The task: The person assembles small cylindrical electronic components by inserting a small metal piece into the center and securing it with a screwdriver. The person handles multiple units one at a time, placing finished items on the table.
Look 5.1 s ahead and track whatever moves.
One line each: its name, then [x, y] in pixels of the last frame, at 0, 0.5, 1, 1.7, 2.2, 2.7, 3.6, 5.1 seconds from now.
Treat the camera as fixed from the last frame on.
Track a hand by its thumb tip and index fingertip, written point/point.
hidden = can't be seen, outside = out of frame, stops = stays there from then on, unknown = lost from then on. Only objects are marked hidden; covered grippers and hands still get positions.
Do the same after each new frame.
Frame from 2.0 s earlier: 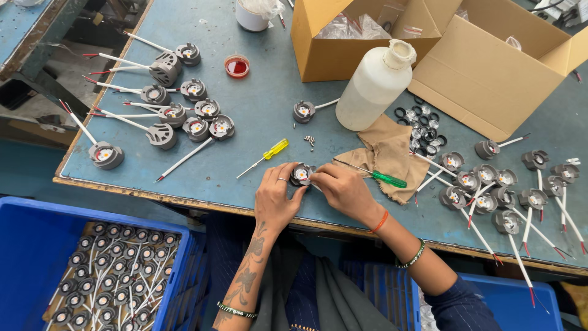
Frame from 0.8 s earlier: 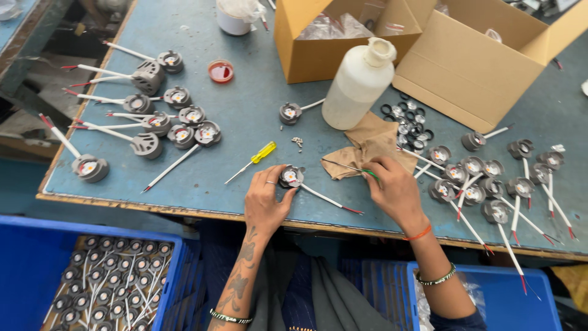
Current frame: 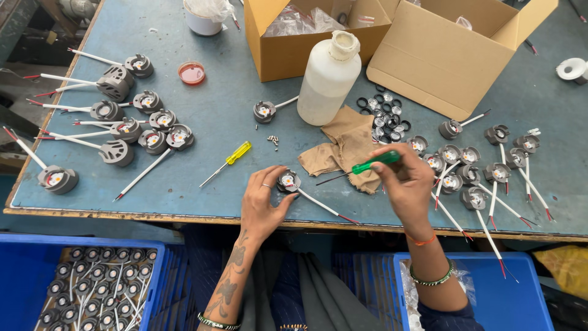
green-handled screwdriver: [358, 169] [308, 167] [305, 164] [301, 172] [347, 148] [340, 163] stops
left hand: [293, 195]/[284, 167] [297, 179]/[301, 169] [296, 176]/[299, 168] [296, 177]/[299, 170] [290, 195]/[278, 165] [296, 193]/[285, 167] stops
right hand: [371, 161]/[374, 151] [309, 162]/[309, 147] [306, 159]/[306, 145] [304, 175]/[304, 163] [356, 150]/[366, 148] [311, 186]/[305, 181] [302, 190]/[301, 186] [293, 182]/[292, 181]

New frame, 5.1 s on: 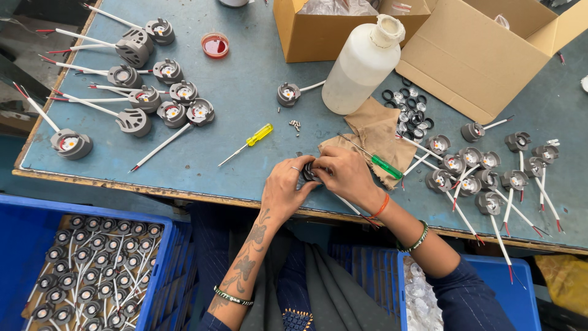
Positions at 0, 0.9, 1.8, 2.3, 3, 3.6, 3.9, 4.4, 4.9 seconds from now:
right hand: [317, 171]/[316, 170] [353, 167]/[352, 162] [339, 179]/[333, 174] [329, 180]/[321, 174] [328, 177]/[326, 174] [327, 182]/[327, 177] stops

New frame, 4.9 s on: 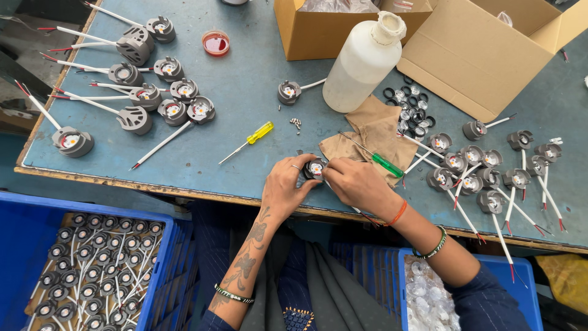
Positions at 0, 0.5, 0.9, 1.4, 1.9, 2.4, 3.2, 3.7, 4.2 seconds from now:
green-handled screwdriver: [373, 156] [373, 156] [373, 156] [373, 156] [373, 156] [373, 156] [390, 156] [381, 149] [372, 150]
left hand: [318, 182]/[312, 157] [317, 181]/[312, 157] [314, 182]/[312, 157] [319, 181]/[312, 157] [316, 181]/[313, 156] [316, 181]/[315, 156] [322, 182]/[313, 158] [335, 165]/[349, 153] [332, 166]/[348, 157]
right hand: [329, 180]/[328, 175] [329, 182]/[333, 178] [332, 181]/[328, 171] [333, 177]/[332, 170] [331, 183]/[330, 175] [331, 187]/[330, 178] [391, 169]/[394, 155] [384, 160]/[372, 146] [377, 159]/[366, 148]

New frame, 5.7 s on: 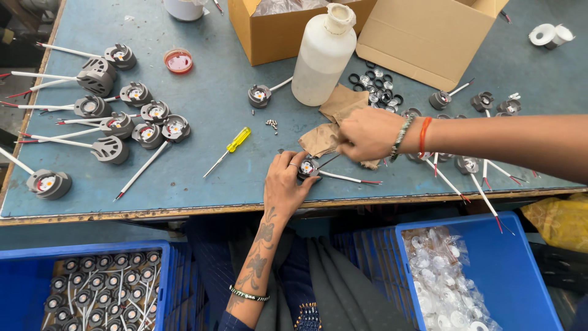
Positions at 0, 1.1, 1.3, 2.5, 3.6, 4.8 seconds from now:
green-handled screwdriver: [344, 152] [343, 154] [342, 158] [347, 162] [349, 158] [359, 158]
right hand: [349, 150]/[353, 144] [356, 156]/[346, 152] [362, 158]/[358, 147] [362, 165]/[350, 157] [361, 163]/[348, 158] [359, 159]/[355, 158]

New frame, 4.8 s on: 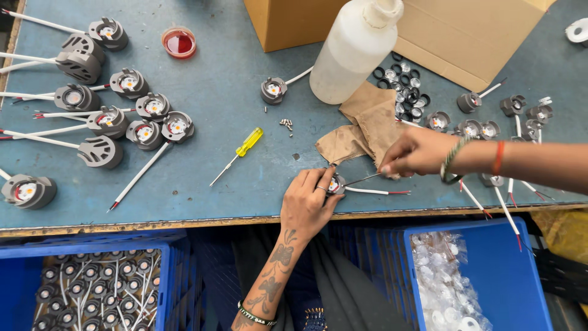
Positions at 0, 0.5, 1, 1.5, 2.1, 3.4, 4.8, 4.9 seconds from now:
right hand: [383, 174]/[378, 171] [397, 181]/[387, 174] [392, 180]/[372, 175] [406, 185]/[392, 173] [397, 187]/[375, 173] [382, 169]/[381, 172] [399, 182]/[391, 172] [399, 183]/[387, 172]

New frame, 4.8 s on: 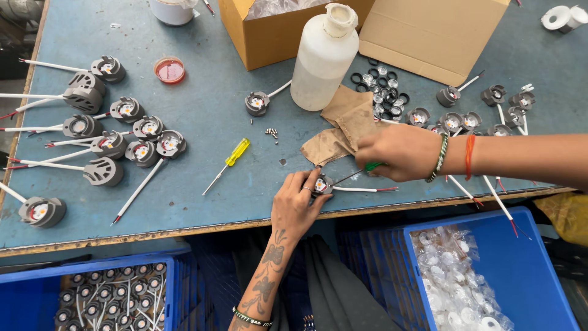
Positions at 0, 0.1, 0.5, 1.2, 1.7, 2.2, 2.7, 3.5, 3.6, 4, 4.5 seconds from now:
green-handled screwdriver: [366, 169] [361, 173] [361, 168] [365, 174] [373, 176] [379, 171] [368, 175] [373, 177] [370, 177] [373, 172] [376, 173]
gray cylindrical LED housing with white cable: [322, 185] [322, 185] [322, 178] [327, 185] [330, 182] stops
left hand: [328, 196]/[318, 166] [328, 196]/[318, 166] [328, 189]/[317, 161] [333, 195]/[322, 168] [336, 187]/[324, 167] [339, 192]/[326, 170] [337, 187]/[326, 167] [340, 191]/[327, 170] [340, 190]/[327, 170] [339, 186]/[326, 166] [339, 191]/[325, 168]
right hand: [377, 175]/[369, 166] [377, 176]/[364, 167] [377, 175]/[356, 164] [385, 176]/[371, 165] [375, 182]/[367, 177] [394, 177]/[382, 168] [396, 179]/[370, 169] [393, 174]/[369, 166] [392, 178]/[367, 169] [377, 175]/[370, 172] [388, 179]/[373, 167]

